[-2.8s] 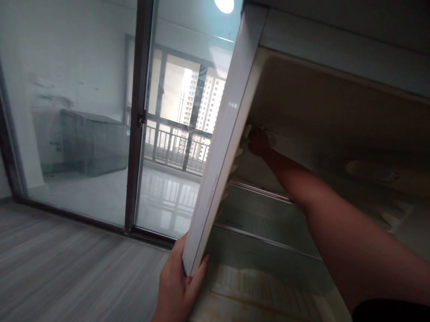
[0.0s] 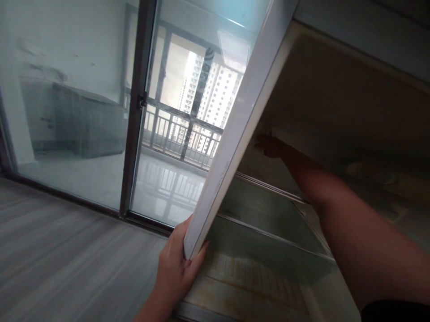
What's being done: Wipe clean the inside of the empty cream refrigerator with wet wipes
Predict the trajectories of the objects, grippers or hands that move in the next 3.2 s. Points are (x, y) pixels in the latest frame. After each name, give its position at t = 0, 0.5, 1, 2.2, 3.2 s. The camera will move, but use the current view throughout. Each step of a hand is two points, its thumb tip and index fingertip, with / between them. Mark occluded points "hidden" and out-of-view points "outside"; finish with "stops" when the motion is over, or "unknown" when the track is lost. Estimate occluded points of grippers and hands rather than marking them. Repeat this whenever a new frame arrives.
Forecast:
white wet wipe: (263, 133) (295, 162) (290, 170) hidden (262, 187)
right hand: (265, 151)/(255, 145) (301, 165)/(296, 164) (287, 169)/(288, 169) unknown

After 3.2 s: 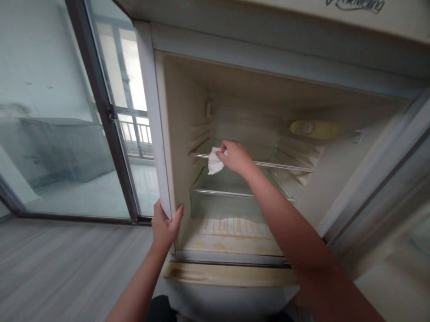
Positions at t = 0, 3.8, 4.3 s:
white wet wipe: (216, 161) (274, 153) (217, 145)
right hand: (217, 152)/(220, 153) (275, 157)/(279, 159) (218, 145)/(218, 146)

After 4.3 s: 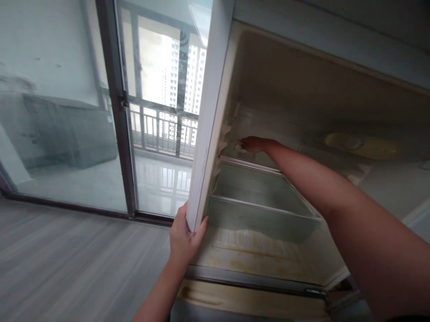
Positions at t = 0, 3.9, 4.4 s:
white wet wipe: (240, 148) hidden (332, 128)

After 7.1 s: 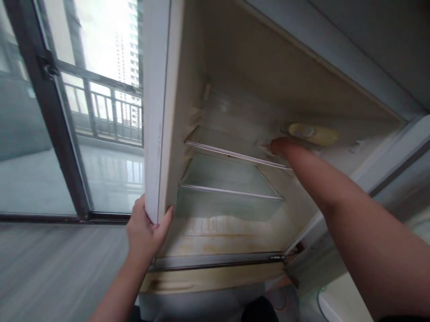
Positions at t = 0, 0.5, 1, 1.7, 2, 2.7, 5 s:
white wet wipe: hidden hidden (319, 173) (355, 124) (357, 115) (309, 145) (206, 185)

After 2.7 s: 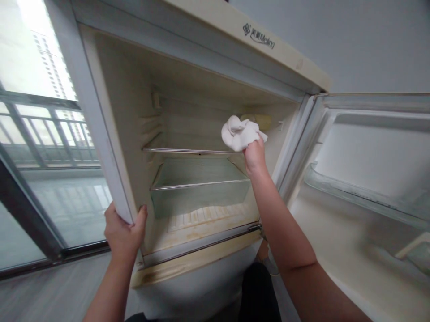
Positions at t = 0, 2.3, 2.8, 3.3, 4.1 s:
white wet wipe: (241, 133) (177, 185) stops
left hand: (145, 208)/(119, 201) (144, 210)/(121, 204) (143, 209)/(120, 205) (142, 246)/(123, 237) unknown
right hand: (243, 134)/(235, 130) outside unknown

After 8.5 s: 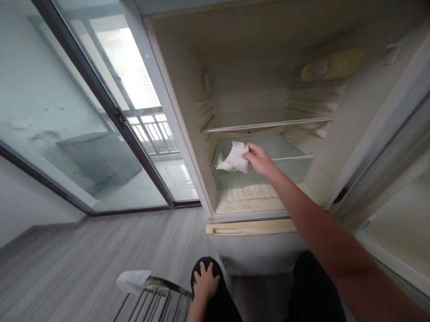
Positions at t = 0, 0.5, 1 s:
white wet wipe: (234, 158) (273, 223) (255, 202)
left hand: (222, 274)/(217, 268) (264, 220)/(256, 216) (251, 194)/(245, 201)
right hand: (242, 158)/(243, 157) (276, 199)/(271, 201) (276, 203)/(275, 205)

